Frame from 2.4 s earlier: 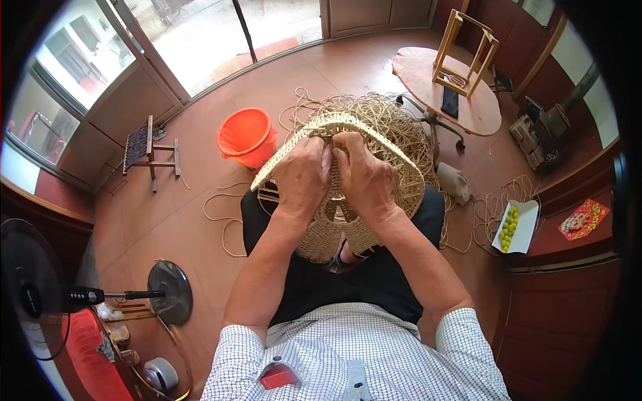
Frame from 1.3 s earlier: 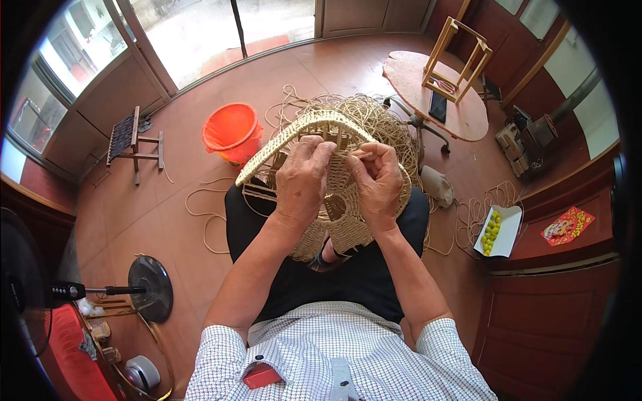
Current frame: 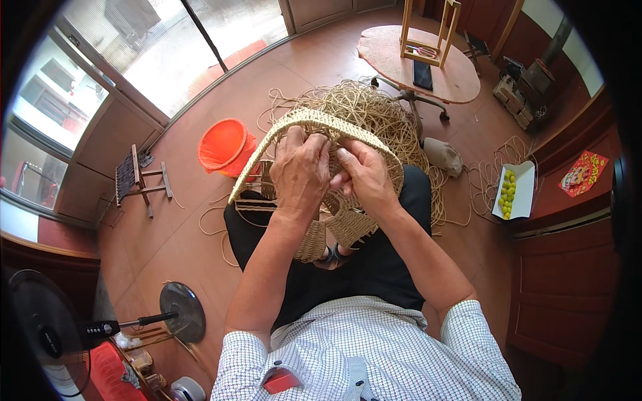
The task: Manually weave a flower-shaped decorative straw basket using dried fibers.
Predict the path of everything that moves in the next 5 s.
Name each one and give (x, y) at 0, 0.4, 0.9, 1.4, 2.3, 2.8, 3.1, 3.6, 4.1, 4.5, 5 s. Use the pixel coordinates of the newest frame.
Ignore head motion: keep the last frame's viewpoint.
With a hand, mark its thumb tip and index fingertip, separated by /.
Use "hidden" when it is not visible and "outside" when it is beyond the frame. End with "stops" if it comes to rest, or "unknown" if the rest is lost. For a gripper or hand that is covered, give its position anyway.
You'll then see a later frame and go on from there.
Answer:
left hand: (328, 144)/(322, 140) (324, 140)/(316, 142) (318, 151)/(320, 142) (314, 160)/(319, 139) (311, 154)/(318, 140) (313, 152)/(319, 141) (313, 155)/(319, 143) (317, 159)/(322, 143) (318, 161)/(324, 144) (325, 157)/(328, 141) (333, 147)/(334, 140)
right hand: (338, 150)/(333, 139) (334, 147)/(324, 143) (332, 135)/(329, 137) (336, 139)/(329, 143) (335, 139)/(328, 141) (338, 149)/(336, 140) (345, 153)/(348, 153) (352, 146)/(356, 149) (348, 150)/(351, 151) (342, 149)/(349, 150) (342, 147)/(346, 146)

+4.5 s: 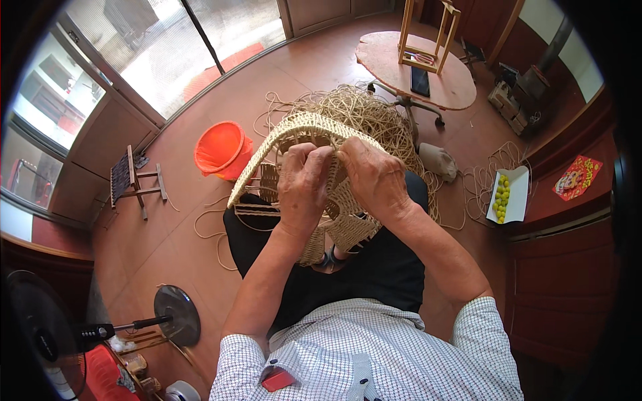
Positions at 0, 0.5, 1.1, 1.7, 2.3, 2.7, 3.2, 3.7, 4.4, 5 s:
left hand: (325, 161)/(328, 146) (333, 152)/(334, 144) (325, 153)/(325, 146) (324, 152)/(324, 146) (320, 172)/(321, 148) (328, 185)/(326, 153) (331, 187)/(325, 154) (330, 192)/(326, 159) (326, 189)/(324, 155) (320, 187)/(326, 154)
right hand: (342, 154)/(349, 155) (343, 152)/(346, 151) (338, 147)/(328, 149) (332, 147)/(330, 153) (333, 147)/(331, 151) (335, 149)/(333, 152) (337, 150)/(334, 152) (338, 152)/(338, 151) (339, 151)/(338, 149) (338, 154)/(338, 154)

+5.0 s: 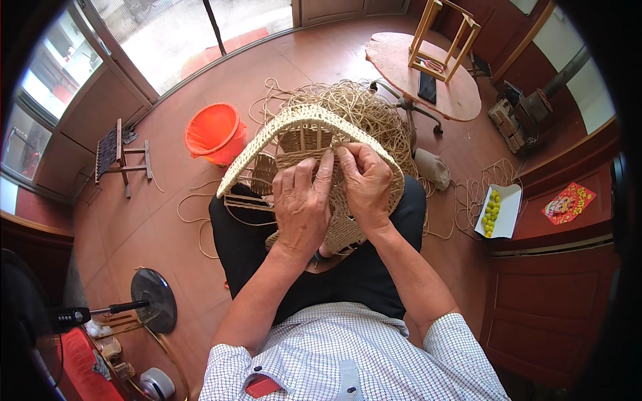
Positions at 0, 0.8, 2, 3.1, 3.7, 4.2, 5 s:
flower-shaped woven straw basket: (323, 180) (324, 182) (307, 187) (323, 191) (319, 191) (310, 202) (302, 216)
left hand: (318, 183)/(329, 150) (321, 167)/(327, 146) (232, 224)/(227, 214) (265, 167)/(258, 172) (267, 167)/(259, 172) (224, 187)/(229, 189) (215, 208)/(217, 214)
right hand: (340, 151)/(340, 150) (343, 148)/(343, 149) (352, 133)/(350, 119) (409, 213)/(402, 191) (398, 188)/(389, 162) (393, 157)/(389, 159) (358, 182)/(355, 169)

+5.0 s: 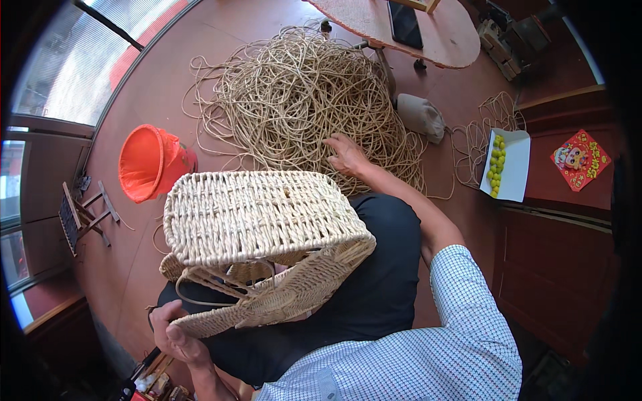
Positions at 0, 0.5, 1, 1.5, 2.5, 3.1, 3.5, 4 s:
flower-shaped woven straw basket: (269, 251) (262, 252) (268, 237) (261, 256) stops
long straw cord: hidden hidden (434, 117) (361, 305) (336, 327) (305, 304) (245, 292) (301, 369)
left hand: (169, 329)/(177, 303) (173, 329)/(178, 314) (171, 299)/(173, 282) (346, 326)/(349, 304) (100, 320)/(100, 320) (239, 326)/(250, 322) (129, 318)/(133, 320) (222, 335)/(215, 303)
right hand: (332, 158)/(325, 141) (328, 156)/(325, 135) (435, 132)/(433, 122) (409, 284)/(406, 273) (527, 177)/(523, 176) (417, 228)/(400, 235) (444, 183)/(431, 182) (283, 316)/(270, 326)

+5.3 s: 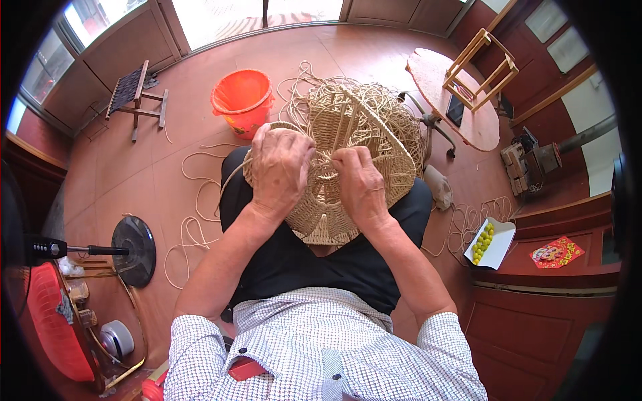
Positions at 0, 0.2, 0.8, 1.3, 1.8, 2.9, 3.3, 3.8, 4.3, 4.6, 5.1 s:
long straw cord: (237, 170) (251, 169) (258, 165) (262, 174) (261, 167) (268, 161) (252, 170) (255, 166) (255, 168) (257, 166) (260, 171)
left hand: (311, 149)/(310, 143) (327, 158)/(332, 148) (331, 161)/(335, 146) (331, 149)/(335, 137) (342, 162)/(345, 155) (344, 160)/(342, 158) (349, 136)/(335, 138) (337, 147)/(342, 137) (335, 157)/(339, 148) (333, 158)/(337, 149) (332, 168)/(332, 161)
right hand: (338, 162)/(338, 156) (358, 159)/(362, 154) (351, 132)/(353, 128) (348, 152)/(347, 144) (378, 156)/(377, 148) (354, 163)/(351, 153) (347, 160)/(350, 162) (343, 157)/(347, 157) (346, 161)/(344, 154) (349, 161)/(343, 154) (343, 174)/(343, 164)

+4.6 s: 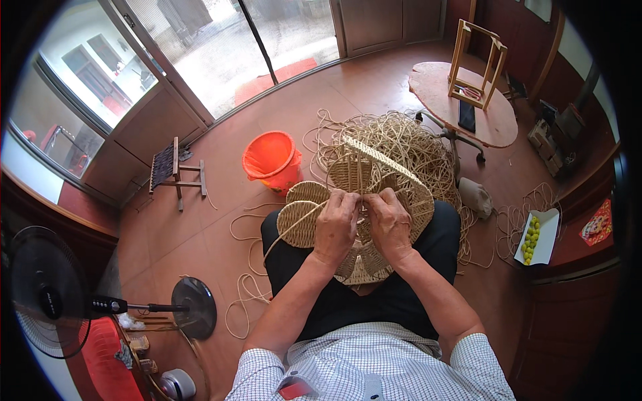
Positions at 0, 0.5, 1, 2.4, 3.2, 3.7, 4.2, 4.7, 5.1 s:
long straw cord: (291, 227) (295, 230) (333, 197) (342, 229) (323, 210) (332, 212) (277, 244) (297, 246) (298, 242)
left hand: (357, 205)/(358, 196) (358, 214)/(356, 209) (323, 204)/(320, 199) (339, 243)/(334, 245) (309, 207)/(304, 192) (325, 194)/(309, 160) (203, 266)/(209, 259) (235, 240)/(236, 240) (254, 223)/(251, 228)
right hand: (372, 204)/(365, 199) (370, 217)/(367, 208) (379, 215)/(378, 203) (345, 224)/(351, 205) (342, 212)/(343, 208) (340, 219)/(344, 209) (340, 209)/(349, 208) stops

